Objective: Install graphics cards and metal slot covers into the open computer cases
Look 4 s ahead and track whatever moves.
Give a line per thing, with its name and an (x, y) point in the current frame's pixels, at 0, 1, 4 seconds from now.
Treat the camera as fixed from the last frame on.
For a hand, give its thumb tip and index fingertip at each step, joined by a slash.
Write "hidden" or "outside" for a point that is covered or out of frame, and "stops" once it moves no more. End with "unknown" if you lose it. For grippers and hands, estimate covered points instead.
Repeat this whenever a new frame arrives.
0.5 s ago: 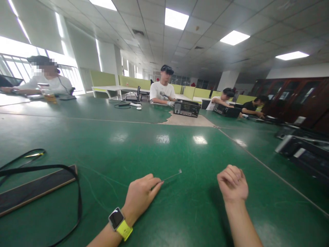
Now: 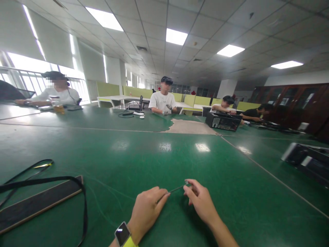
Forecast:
metal slot cover: (176, 189) (162, 181) hidden
computer case with silver drive bays: (309, 163) (309, 163) (210, 171)
left hand: (168, 195)/(168, 199) (160, 184)/(156, 199) (222, 141)/(217, 145)
right hand: (187, 185)/(186, 183) (167, 218)/(175, 227) (214, 191)/(210, 191)

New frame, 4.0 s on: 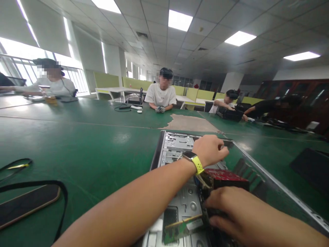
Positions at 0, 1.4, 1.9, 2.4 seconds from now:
computer case with silver drive bays: (211, 192) (217, 199) (210, 194) (210, 194)
red graphics card: (227, 180) (221, 162) (216, 156) (216, 156)
green memory stick: (185, 228) hidden (245, 199) hidden
left hand: (228, 149)/(221, 154) (213, 150)/(214, 147) (226, 198)/(223, 187) (220, 181)/(217, 182)
right hand: (215, 220)/(209, 217) (242, 159)/(250, 164) (264, 197)/(265, 198) (255, 198)/(253, 204)

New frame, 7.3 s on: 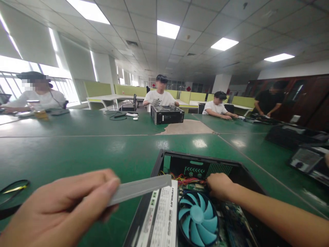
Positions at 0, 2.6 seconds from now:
black computer case with blue fan: (203, 206) (175, 166)
left hand: (117, 187)/(106, 219) (152, 184)/(138, 202)
right hand: (215, 194)/(213, 190) (168, 186)/(166, 172)

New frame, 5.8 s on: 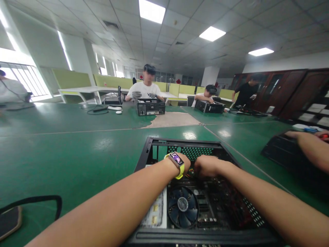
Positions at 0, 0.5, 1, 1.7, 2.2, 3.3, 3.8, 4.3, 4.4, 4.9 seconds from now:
metal slot cover: hidden hidden hidden (173, 136) (168, 139) (150, 190) hidden hidden hidden hidden
black computer case with dark fan: (198, 196) (198, 196) (193, 166) (186, 113) stops
black computer case with grey power supply: hidden hidden hidden (189, 134) (189, 134) (189, 134) (182, 161) (174, 193) stops
left hand: (183, 176)/(185, 172) (184, 183)/(187, 180) (158, 123)/(169, 128) (166, 134)/(166, 138) (167, 141)/(168, 149) (144, 203)/(138, 229) unknown
right hand: (202, 178)/(198, 176) (196, 186)/(195, 180) unknown

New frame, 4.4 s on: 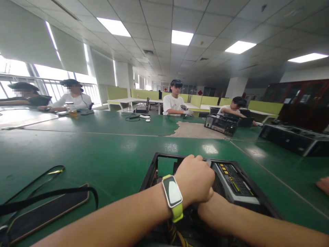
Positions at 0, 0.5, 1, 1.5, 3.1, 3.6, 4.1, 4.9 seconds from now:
metal slot cover: hidden hidden hidden hidden hidden (150, 151) (160, 219) (167, 214)
black computer case with grey power supply: (206, 202) (206, 202) (206, 202) (206, 202) (206, 202) (176, 137) (164, 129) (164, 129)
left hand: (211, 187)/(206, 185) (206, 194)/(204, 189) (182, 215)/(187, 209) (186, 209)/(189, 198) (198, 199)/(191, 191) (157, 145)/(162, 160) (154, 191)/(161, 203) (157, 212)/(157, 219)
right hand: (209, 222)/(206, 222) (211, 217)/(207, 215) (211, 211)/(211, 217) (209, 210)/(197, 201) unknown

